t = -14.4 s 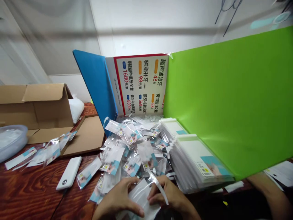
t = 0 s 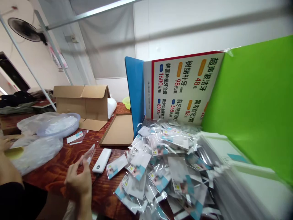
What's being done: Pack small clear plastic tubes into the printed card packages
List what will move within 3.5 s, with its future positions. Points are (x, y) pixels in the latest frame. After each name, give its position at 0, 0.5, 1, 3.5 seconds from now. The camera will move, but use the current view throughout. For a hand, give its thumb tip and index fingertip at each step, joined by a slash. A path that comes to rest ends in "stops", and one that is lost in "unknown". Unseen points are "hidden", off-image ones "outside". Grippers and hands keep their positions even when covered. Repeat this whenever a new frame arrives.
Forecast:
printed card package in clear sleeve: (87, 156) (122, 179) (116, 181) (127, 188)
left hand: (85, 158)/(82, 156) (125, 188)/(128, 176) (115, 188)/(109, 175) (132, 199)/(122, 181)

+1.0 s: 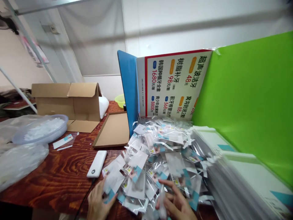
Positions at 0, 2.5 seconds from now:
printed card package in clear sleeve: (113, 184) (125, 189)
left hand: (113, 191)/(105, 179) (131, 199)/(119, 183)
right hand: (164, 196)/(158, 181) (149, 161)/(153, 165)

